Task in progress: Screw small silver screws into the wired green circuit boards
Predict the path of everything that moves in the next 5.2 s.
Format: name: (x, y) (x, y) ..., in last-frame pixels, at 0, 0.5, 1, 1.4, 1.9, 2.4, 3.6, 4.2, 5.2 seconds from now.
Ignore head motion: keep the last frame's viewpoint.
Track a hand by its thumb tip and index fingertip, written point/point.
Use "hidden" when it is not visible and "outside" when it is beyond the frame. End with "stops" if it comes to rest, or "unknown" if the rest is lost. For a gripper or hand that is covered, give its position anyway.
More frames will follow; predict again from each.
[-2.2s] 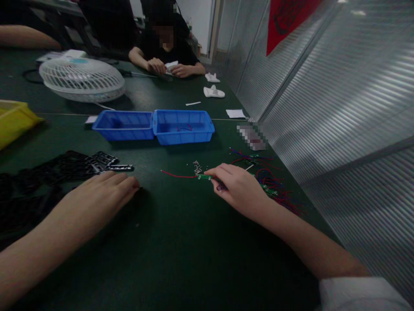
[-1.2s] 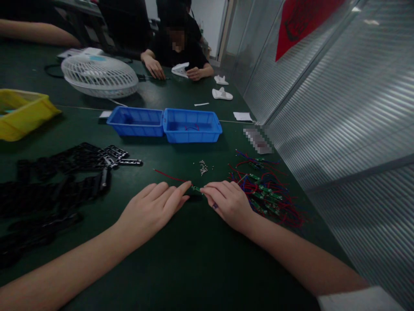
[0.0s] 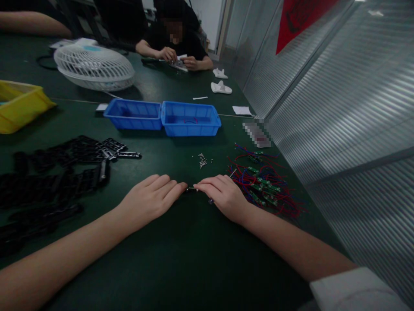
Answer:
left hand: (178, 192)/(185, 187) (172, 188)/(184, 184) (173, 190)/(186, 189) (185, 196)/(188, 186) (185, 192)/(184, 189) (191, 200)/(189, 192) (195, 199)/(190, 199) (188, 197)/(191, 193) (192, 200)/(194, 190)
right hand: (205, 192)/(195, 186) (207, 190)/(196, 183) (205, 191)/(195, 188) (204, 195)/(196, 191) (201, 196)/(198, 193) (201, 199)/(199, 193) (200, 199)/(199, 192) (201, 195)/(202, 195) (201, 198)/(199, 192)

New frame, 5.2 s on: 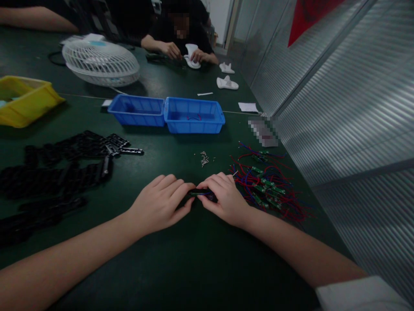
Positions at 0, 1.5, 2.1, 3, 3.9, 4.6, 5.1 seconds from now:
small silver screw: hidden hidden hidden (211, 157) (200, 183) (201, 189) hidden
left hand: (191, 199)/(193, 189) (196, 163)/(198, 157) (196, 157)/(195, 154) (212, 153)/(212, 152) (195, 185)/(195, 183) (197, 194)/(198, 192) (194, 189)/(194, 184)
right hand: (201, 198)/(199, 191) (203, 200)/(202, 192) (200, 200)/(200, 194) (199, 198)/(197, 190) (214, 200)/(203, 186) (206, 198)/(203, 190) (205, 198)/(204, 192)

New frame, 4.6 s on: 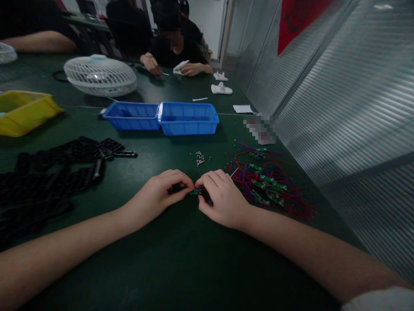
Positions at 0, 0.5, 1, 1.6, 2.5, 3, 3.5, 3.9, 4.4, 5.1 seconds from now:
small silver screw: (195, 187) hidden hidden hidden hidden hidden hidden hidden (189, 194) (190, 191)
left hand: (191, 192)/(193, 190) (187, 186)/(187, 182) outside/(195, 286) (197, 224)/(189, 218) (196, 224)/(187, 215) (176, 229)/(186, 222) (176, 220)/(181, 222) (181, 198)/(183, 196) (185, 198)/(185, 196) (188, 193)/(186, 192)

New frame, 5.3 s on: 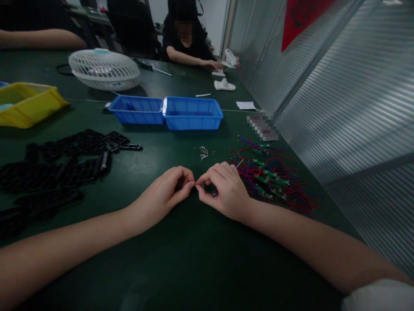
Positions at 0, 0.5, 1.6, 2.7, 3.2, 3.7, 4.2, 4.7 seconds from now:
small screwdriver with translucent purple handle: (227, 179) (224, 179) (222, 180) (223, 180) (225, 180) (229, 181) (208, 163) (208, 162)
right hand: (201, 185)/(202, 183) (203, 189)/(203, 176) (199, 190)/(201, 184) (199, 189)/(200, 184) (204, 195)/(201, 175) (215, 178)/(205, 177) (222, 121)/(229, 143) (210, 133)/(218, 154)

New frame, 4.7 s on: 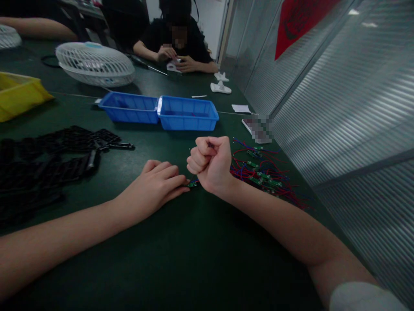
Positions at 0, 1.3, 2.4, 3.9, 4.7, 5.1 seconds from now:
small screwdriver with translucent purple handle: (203, 162) (191, 171) (182, 155) hidden hidden (213, 111)
right hand: (206, 133)/(214, 155) (193, 155)/(189, 143) (200, 138)/(203, 138) (231, 140)/(233, 137) (214, 145)/(213, 145) (216, 88)/(218, 132)

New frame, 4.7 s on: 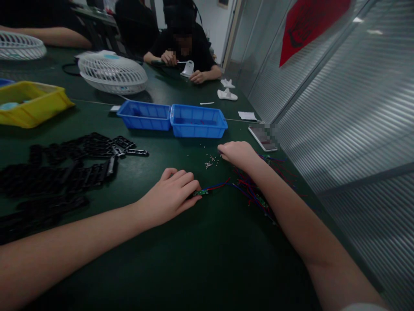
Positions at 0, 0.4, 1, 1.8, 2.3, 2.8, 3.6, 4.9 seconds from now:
small screwdriver with translucent purple handle: hidden (238, 134) (218, 167) (210, 175) (216, 179) (220, 182) (217, 184) (220, 186)
left hand: (199, 196)/(197, 192) (199, 197)/(196, 192) (199, 197)/(198, 192) (199, 197)/(201, 189) (200, 198)/(198, 193) (199, 198)/(198, 192) (201, 196)/(202, 186) (201, 192)/(203, 189)
right hand: (223, 153)/(222, 153) (239, 111)/(236, 147) (219, 140)/(222, 166) (202, 152)/(209, 175) (210, 164)/(213, 164) (227, 168)/(227, 167) (207, 158)/(215, 165) (225, 175)/(222, 173)

